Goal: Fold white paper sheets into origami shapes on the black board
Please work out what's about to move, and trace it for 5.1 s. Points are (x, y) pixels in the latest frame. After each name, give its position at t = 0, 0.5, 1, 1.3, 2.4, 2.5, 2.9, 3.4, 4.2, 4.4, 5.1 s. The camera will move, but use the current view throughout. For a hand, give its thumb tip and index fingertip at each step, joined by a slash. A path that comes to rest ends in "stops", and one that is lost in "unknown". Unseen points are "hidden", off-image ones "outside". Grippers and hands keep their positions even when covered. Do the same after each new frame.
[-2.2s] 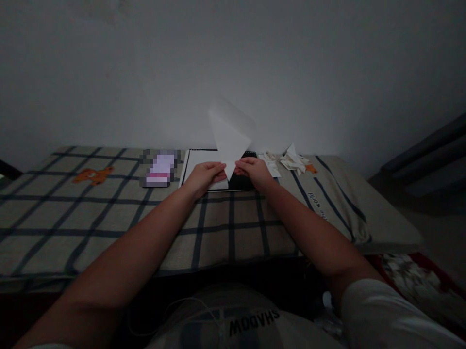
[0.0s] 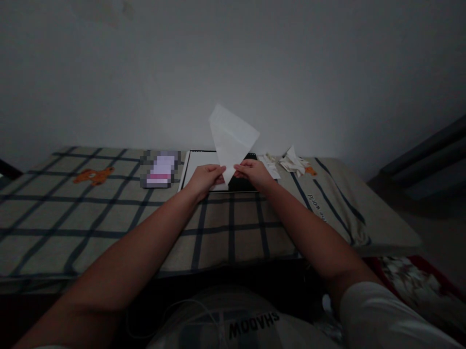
folded white paper sheet: (232, 139) (229, 144) (226, 148) (223, 153) (220, 157) (220, 157) (222, 156) (230, 161) (234, 151) (235, 153) (240, 151)
left hand: (230, 168)/(226, 173) (223, 164)/(221, 164) (218, 158)/(214, 161) (212, 155)/(209, 158) (198, 150)/(195, 152) (197, 149)/(195, 153) (200, 146)/(196, 152) (209, 153)/(206, 156) (209, 152)/(211, 153) (208, 156)/(212, 154) (224, 168)/(218, 167)
right hand: (231, 166)/(238, 169) (229, 170)/(236, 172) (228, 173)/(233, 174) (227, 175)/(233, 177) (232, 177)/(236, 178) (233, 177)/(237, 177) (238, 175)/(239, 177) (245, 156)/(249, 164) (253, 152)/(251, 150) (254, 153)/(252, 151) (253, 152)/(257, 151)

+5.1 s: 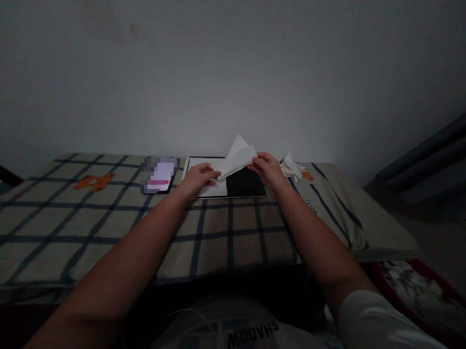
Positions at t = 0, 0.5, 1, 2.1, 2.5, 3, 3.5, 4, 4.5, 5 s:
folded white paper sheet: (238, 157) (233, 158) (228, 163) (230, 162) (231, 163) (231, 162) (229, 161) (227, 159) (226, 157) (225, 155)
left hand: (223, 173)/(217, 173) (228, 183)/(228, 181) (232, 180)/(226, 181) (232, 179)/(228, 181) (231, 181)/(229, 181) (230, 181)/(227, 182) (230, 179)/(226, 180) (229, 177)/(226, 178) stops
right hand: (251, 158)/(255, 158) (243, 161)/(243, 161) (236, 167)/(236, 166) (238, 165)/(240, 167) (241, 162)/(243, 165) (246, 159)/(245, 163) (239, 165)/(239, 167) (234, 170)/(235, 171) (233, 173)/(232, 174) (231, 176)/(231, 178)

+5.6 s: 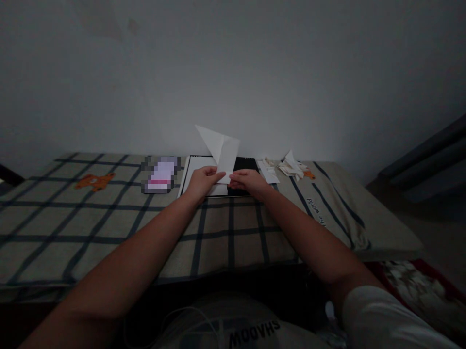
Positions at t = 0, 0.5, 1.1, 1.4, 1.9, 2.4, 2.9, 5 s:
folded white paper sheet: (222, 150) (219, 151) (225, 160) (226, 164) (226, 166) (229, 176) (228, 183) (227, 181)
left hand: (227, 174)/(223, 172) (226, 172)/(222, 170) (227, 175)/(222, 178) (227, 175)/(220, 181) (227, 172)/(219, 179) (224, 172)/(216, 183) (233, 191)/(229, 177) (230, 188)/(231, 177)
right hand: (229, 178)/(229, 178) (227, 182)/(230, 178) (231, 174)/(234, 175) (235, 169)/(235, 170) (235, 168)/(237, 169) (238, 171)/(237, 173) (238, 180)/(238, 172) unknown

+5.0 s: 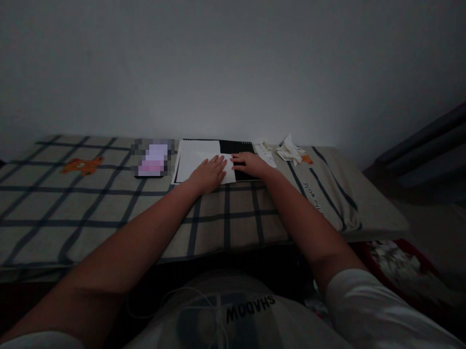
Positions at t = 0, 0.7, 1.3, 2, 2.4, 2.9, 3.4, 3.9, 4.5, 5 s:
left hand: (225, 173)/(226, 161) (224, 171)/(223, 159) (224, 171)/(224, 160) (224, 171)/(224, 161) (224, 171)/(223, 158) (219, 166)/(217, 151) (217, 167)/(216, 165) (215, 165)/(212, 167) (223, 167)/(223, 157) (223, 170)/(224, 160)

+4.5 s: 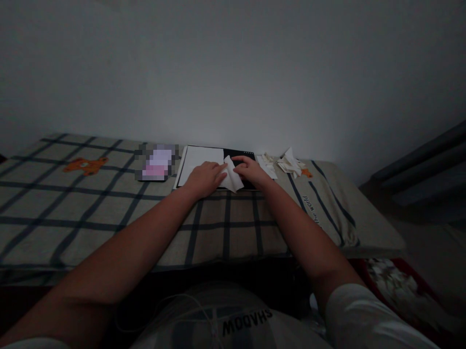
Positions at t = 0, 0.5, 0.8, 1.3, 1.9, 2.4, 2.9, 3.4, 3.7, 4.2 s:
right hand: (233, 170)/(230, 161) (234, 170)/(226, 166) (235, 172)/(227, 170) (234, 175)/(226, 173) (235, 176)/(228, 174) (234, 176)/(228, 171) (236, 175)/(230, 173) stops

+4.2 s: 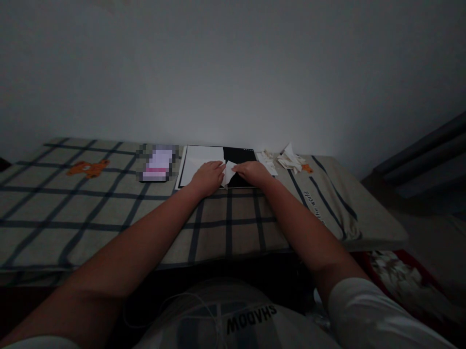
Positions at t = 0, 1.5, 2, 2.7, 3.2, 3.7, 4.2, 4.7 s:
folded white paper sheet: (224, 172) (218, 166) (215, 163) (215, 161) stops

